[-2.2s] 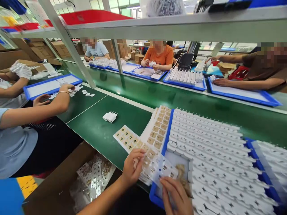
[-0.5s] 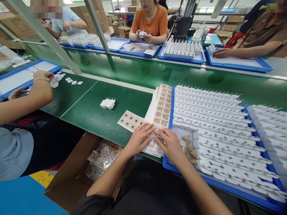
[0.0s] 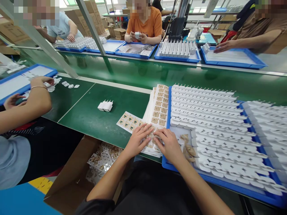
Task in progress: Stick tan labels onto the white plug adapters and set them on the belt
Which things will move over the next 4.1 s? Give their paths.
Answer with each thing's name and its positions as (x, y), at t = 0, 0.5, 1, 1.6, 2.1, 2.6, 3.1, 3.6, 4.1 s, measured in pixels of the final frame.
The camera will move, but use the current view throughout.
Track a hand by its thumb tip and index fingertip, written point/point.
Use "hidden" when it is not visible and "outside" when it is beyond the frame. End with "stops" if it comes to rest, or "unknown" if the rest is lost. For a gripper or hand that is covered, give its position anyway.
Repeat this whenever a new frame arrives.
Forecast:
sheet of tan labels: (139, 127) (140, 126) (141, 128) (142, 126) (143, 127) (142, 127) (142, 127) (141, 127) (151, 127)
left hand: (150, 138)/(154, 129) (151, 138)/(155, 128) (152, 138)/(155, 129) (152, 138)/(155, 130) (152, 138)/(155, 130) (152, 138)/(155, 130) (151, 138)/(155, 130) (151, 138)/(155, 130) (154, 150)/(154, 138)
right hand: (156, 137)/(154, 135) (156, 138)/(154, 134) (158, 138)/(154, 134) (160, 137)/(154, 136) (157, 139)/(155, 133) (155, 140)/(154, 133) (155, 139)/(154, 133) (158, 138)/(154, 134) (162, 138)/(159, 132)

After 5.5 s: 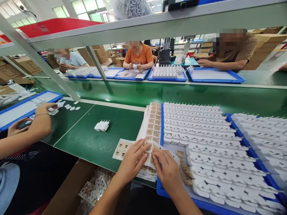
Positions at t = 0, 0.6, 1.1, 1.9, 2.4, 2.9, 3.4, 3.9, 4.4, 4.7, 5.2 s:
sheet of tan labels: (146, 153) (142, 154) (137, 152) stops
white plug adapter: (167, 139) (167, 139) (168, 141) (158, 152) (155, 156) (152, 155) (156, 158) stops
tan label: hidden (156, 164) (162, 158) (160, 165) (158, 171) (160, 165) (158, 160) stops
left hand: (145, 156)/(150, 145) (158, 146)/(160, 137) (168, 144)/(168, 138) (152, 149)/(154, 146) (161, 165)/(159, 151) (155, 161)/(154, 146) (158, 165)/(159, 149) (158, 167)/(159, 150) stops
right hand: (156, 157)/(151, 156) (164, 163)/(161, 165) (165, 164)/(162, 164) (167, 164)/(165, 163) (166, 164)/(163, 166) (166, 160)/(165, 161) (164, 154)/(164, 155) (163, 154)/(163, 155) (163, 154)/(164, 155) (163, 154)/(163, 155) (161, 155)/(163, 155)

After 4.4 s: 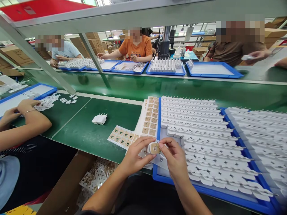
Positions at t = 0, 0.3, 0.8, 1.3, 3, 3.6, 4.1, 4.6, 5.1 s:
white plug adapter: (153, 148) (153, 148) (153, 149) (153, 150) (154, 147) (161, 143) (169, 146) (166, 146) (160, 154)
tan label: (155, 148) (155, 148) (154, 148) (153, 149) hidden (160, 142) (161, 144) (163, 145) (160, 152)
left hand: (155, 155)/(157, 140) (155, 154)/(157, 139) (155, 155)/(157, 140) (154, 154)/(157, 141) (159, 145)/(162, 131) (157, 142)/(162, 131) (161, 149)/(167, 136) (160, 147)/(164, 135) (163, 160)/(165, 142)
right hand: (160, 143)/(160, 144) (160, 143)/(160, 144) (158, 144)/(159, 145) (157, 144)/(157, 145) (161, 147)/(157, 138) (164, 144)/(161, 136) (165, 144)/(165, 142) (167, 142)/(163, 141) (163, 145)/(160, 144)

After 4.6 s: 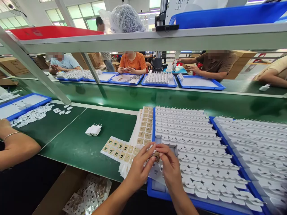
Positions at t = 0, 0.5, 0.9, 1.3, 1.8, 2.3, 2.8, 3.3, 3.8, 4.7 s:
sheet of tan labels: (131, 154) (131, 154) (131, 154) (131, 154) (133, 158) (133, 157) (132, 154) (133, 158) (135, 157) (132, 148)
white plug adapter: (156, 155) (148, 162) (137, 156) (99, 130) (96, 131) (95, 131) (95, 131) (95, 131) hidden hidden
tan label: (156, 155) (153, 163) (166, 161) hidden hidden hidden hidden hidden hidden hidden
left hand: (153, 158)/(157, 144) (156, 171)/(158, 151) (149, 163)/(148, 147) (107, 133)/(106, 127) (107, 133)/(104, 128) (140, 150)/(143, 141) (141, 148)/(140, 147) (144, 149)/(142, 147) (142, 145)/(143, 146) (163, 149)/(160, 139)
right hand: (160, 152)/(156, 151) (156, 155)/(153, 154) (169, 157)/(167, 157) (171, 150)/(170, 143) (158, 156)/(156, 150) (149, 152)/(148, 148) (148, 152)/(144, 149) (146, 153)/(142, 152) (155, 160)/(152, 161) (157, 166)/(155, 168)

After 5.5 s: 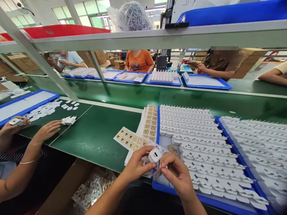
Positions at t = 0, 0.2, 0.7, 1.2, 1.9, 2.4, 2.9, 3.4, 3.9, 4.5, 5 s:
white plug adapter: (155, 156) (154, 158) (154, 158) (156, 160) stops
tan label: (157, 174) (159, 174) (161, 163) (160, 162) (159, 162) (158, 163) stops
left hand: (157, 166)/(157, 149) (158, 168)/(157, 148) (156, 169)/(159, 148) (156, 170)/(160, 152) (156, 170)/(161, 152) (156, 170)/(161, 153) (155, 170)/(161, 152) (157, 168)/(155, 153) (158, 165)/(159, 155) (158, 165)/(160, 156) (159, 172)/(154, 148)
right hand: (163, 167)/(163, 169) (164, 166)/(164, 168) (166, 158)/(165, 159) (165, 156)/(166, 157) (164, 157)/(165, 157) (161, 157)/(163, 158) (161, 157)/(162, 159) (161, 160)/(159, 157) (160, 157)/(161, 158) (161, 157)/(163, 160) (164, 162)/(161, 164)

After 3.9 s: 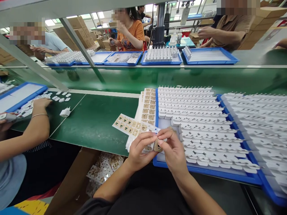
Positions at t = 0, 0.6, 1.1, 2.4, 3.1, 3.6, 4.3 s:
sheet of tan labels: (137, 128) (137, 128) (137, 128) (145, 134) (143, 140) (141, 139) (142, 143)
white plug adapter: (157, 145) (157, 146) (155, 144) (93, 112) (88, 112) stops
left hand: (158, 147)/(158, 138) (158, 147)/(159, 139) (159, 153)/(153, 131) (97, 113)/(93, 109) (143, 134)/(142, 130) (142, 129)/(142, 129) (146, 130)/(145, 132)
right hand: (159, 140)/(160, 141) (161, 140)/(162, 142) (163, 144)/(161, 146) (160, 132)/(154, 128) (165, 136)/(157, 132) (157, 134)/(152, 129) (152, 135)/(144, 131)

